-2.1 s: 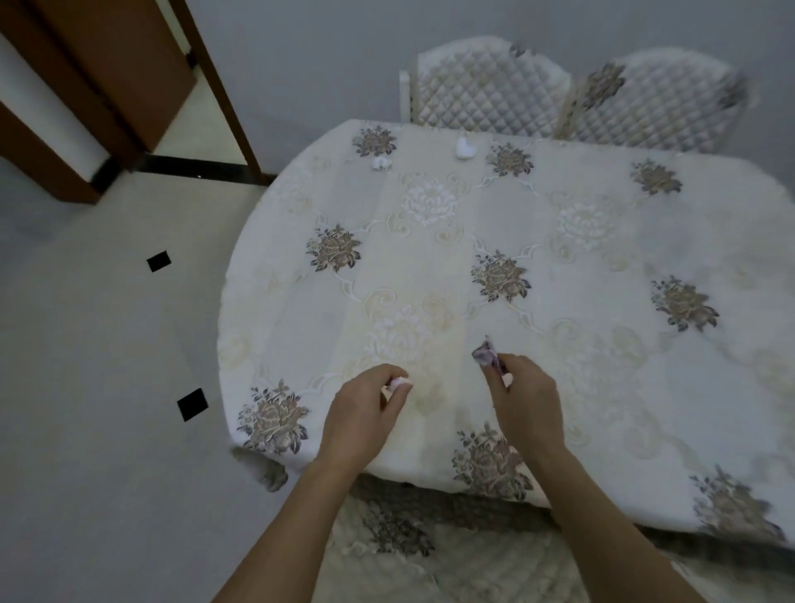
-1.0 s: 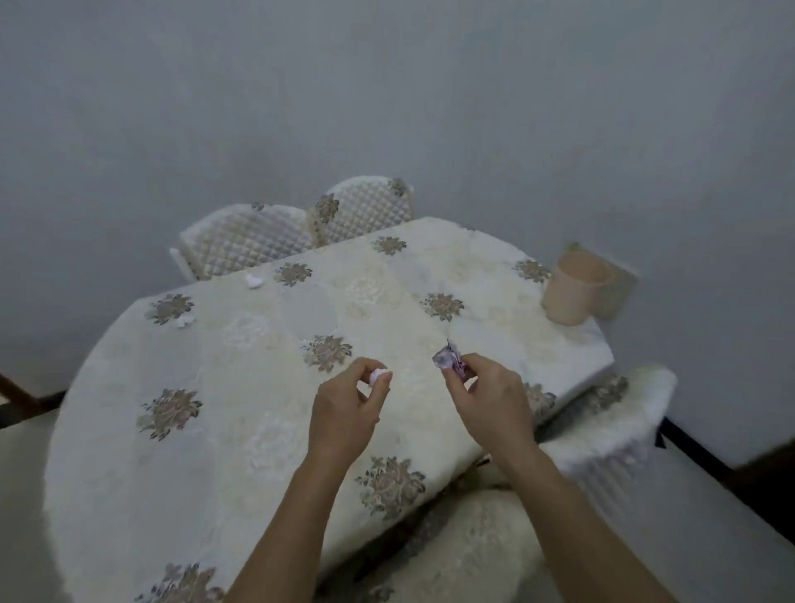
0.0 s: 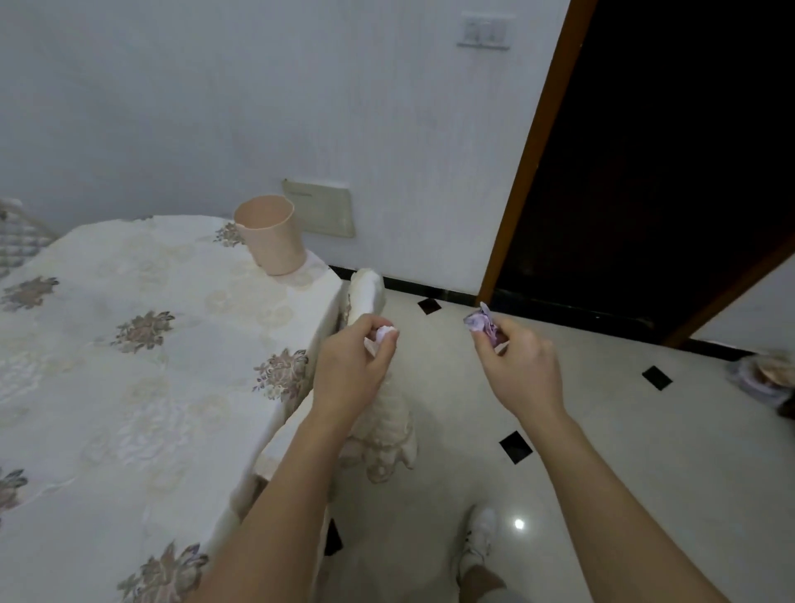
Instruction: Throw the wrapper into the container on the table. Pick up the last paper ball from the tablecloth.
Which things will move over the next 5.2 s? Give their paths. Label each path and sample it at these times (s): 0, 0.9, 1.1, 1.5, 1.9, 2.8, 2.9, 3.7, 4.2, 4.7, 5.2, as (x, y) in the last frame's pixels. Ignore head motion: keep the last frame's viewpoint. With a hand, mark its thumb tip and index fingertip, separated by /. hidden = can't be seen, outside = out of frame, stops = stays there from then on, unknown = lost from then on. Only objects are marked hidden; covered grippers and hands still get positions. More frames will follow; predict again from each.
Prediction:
white crumpled paper ball: (386, 333) (456, 195) (433, 170) (386, 127) (342, 120) (280, 157) (278, 161) hidden hidden hidden hidden
purple crumpled wrapper: (482, 323) (503, 190) (477, 169) (423, 127) (369, 112) (267, 136) (262, 143) (280, 191) (280, 191) (280, 191) hidden
left hand: (392, 332)/(392, 338) (460, 191)/(460, 199) (437, 167)/(437, 176) (389, 126)/(391, 129) (344, 115)/(344, 123) (281, 155)/(281, 158) (278, 159)/(279, 162) (267, 192)/(243, 198) (245, 158)/(221, 165) (239, 116)/(214, 120) (241, 106)/(218, 104)
right hand: (477, 325)/(485, 353) (506, 183)/(515, 201) (479, 164)/(487, 177) (422, 118)/(434, 133) (368, 107)/(383, 116) (269, 138)/(281, 139) (264, 143)/(275, 149) (265, 185)/(241, 187) (238, 147)/(214, 146) (250, 100)/(234, 99) (263, 100)/(249, 92)

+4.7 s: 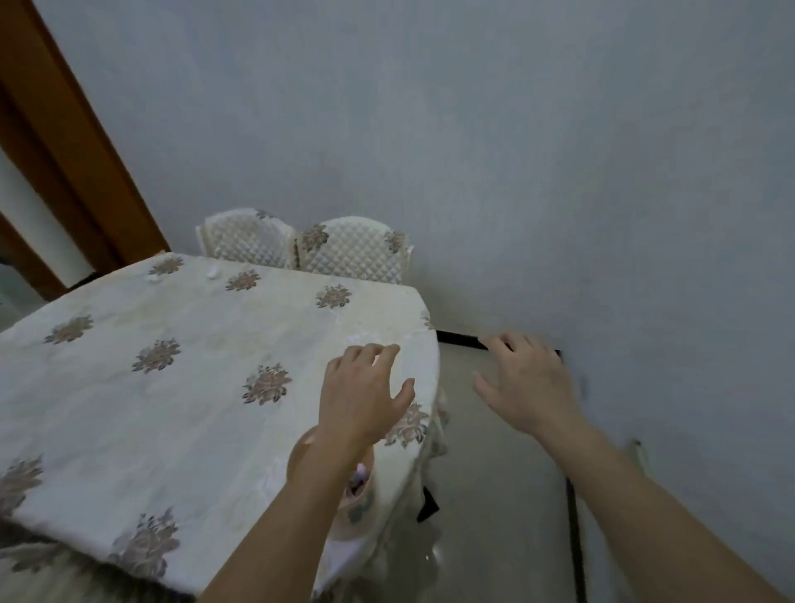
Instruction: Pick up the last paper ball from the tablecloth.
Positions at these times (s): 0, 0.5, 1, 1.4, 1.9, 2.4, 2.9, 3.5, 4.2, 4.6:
left hand: (409, 380)/(393, 352) (496, 365)/(483, 337) (528, 281)/(513, 266) (515, 240)/(500, 234) (466, 204)/(453, 200) (424, 186)/(412, 185) (376, 175)/(361, 179) (331, 177)/(320, 179) (241, 175)/(228, 180) (203, 182)/(188, 184)
right hand: (479, 378)/(488, 353) (562, 388)/(574, 360) (560, 291)/(566, 279) (544, 249)/(546, 239) (493, 209)/(492, 201) (447, 190)/(445, 185) (391, 179)/(386, 178) (340, 177)/(332, 175) (255, 179)/(247, 177) (214, 181)/(206, 180)

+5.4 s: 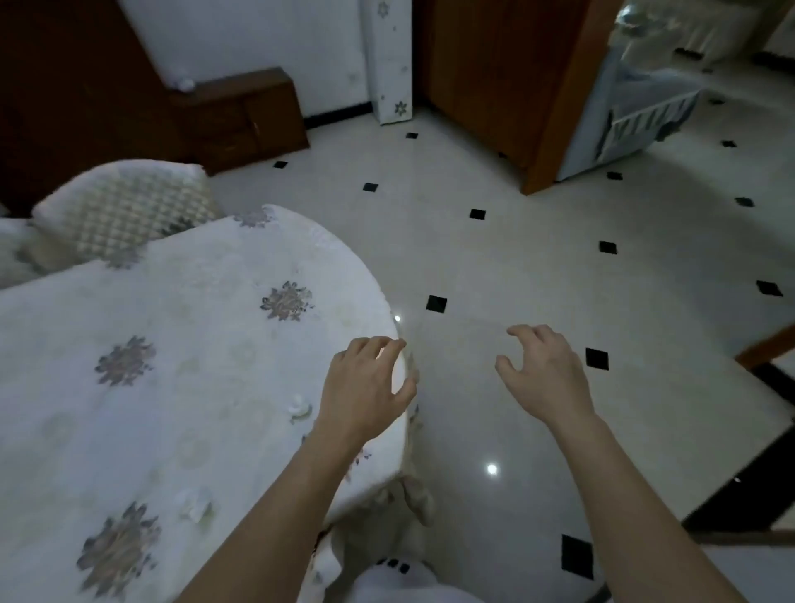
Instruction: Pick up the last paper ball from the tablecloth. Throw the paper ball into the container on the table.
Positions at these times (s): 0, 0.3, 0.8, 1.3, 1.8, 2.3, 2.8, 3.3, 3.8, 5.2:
white crumpled paper ball: (194, 505) (194, 505) (194, 505) (194, 505) (186, 510) (173, 474) (84, 376) (206, 273) (333, 205) (314, 103)
white crumpled paper ball: (298, 408) (298, 408) (298, 408) (298, 408) (286, 414) (257, 384) (166, 289) (275, 227) (403, 186) (352, 94)
left hand: (412, 376)/(399, 349) (344, 356)/(328, 338) (239, 418)/(221, 413) (177, 517)/(134, 534) (194, 507)/(178, 503) (178, 468)/(174, 472) (97, 367)/(95, 368) (212, 267)/(217, 284) (339, 199)/(337, 217) (318, 98)/(319, 109)
right hand: (503, 359)/(513, 336) (410, 330)/(412, 308) (298, 352)/(289, 332) (274, 413)/(267, 389) (274, 416)/(284, 406) (248, 390)/(268, 390) (153, 293)/(181, 299) (268, 228)/(290, 234) (398, 177)/(414, 193) (351, 85)/(361, 96)

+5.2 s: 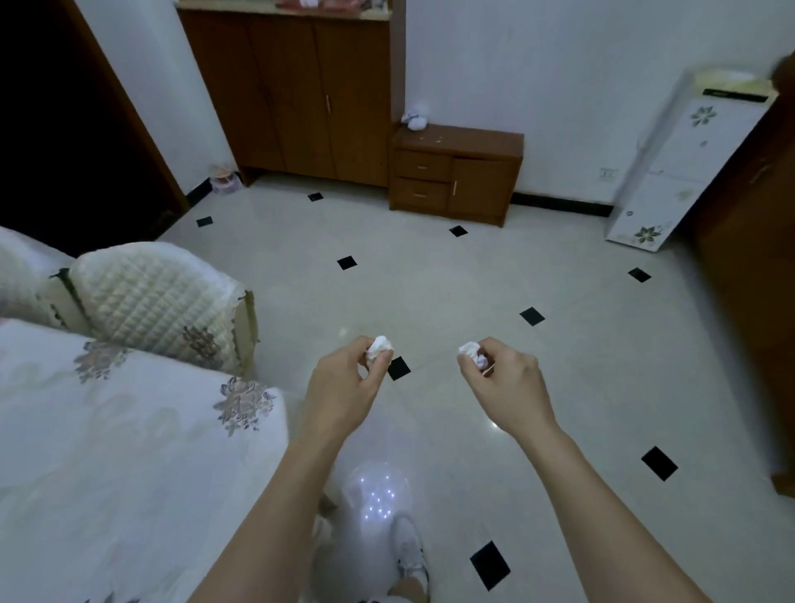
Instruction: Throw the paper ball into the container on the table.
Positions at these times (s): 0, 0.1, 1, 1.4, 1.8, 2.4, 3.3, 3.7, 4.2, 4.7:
white crumpled paper ball: (379, 348) (373, 310) (294, 163) (248, 134) (179, 134) (57, 123) outside outside outside outside
white crumpled paper ball: (472, 354) (457, 312) (343, 153) (286, 125) (217, 124) (99, 113) outside outside outside outside
left hand: (383, 351)/(373, 369) (377, 310)/(363, 331) (297, 166)/(291, 176) (252, 138)/(251, 147) (183, 135)/(185, 146) (62, 124)/(65, 138) outside outside outside outside
right hand: (470, 350)/(479, 377) (456, 307)/(464, 332) (341, 153)/(351, 164) (284, 125)/(299, 134) (217, 126)/(231, 131) (98, 115)/(116, 118) outside outside outside outside

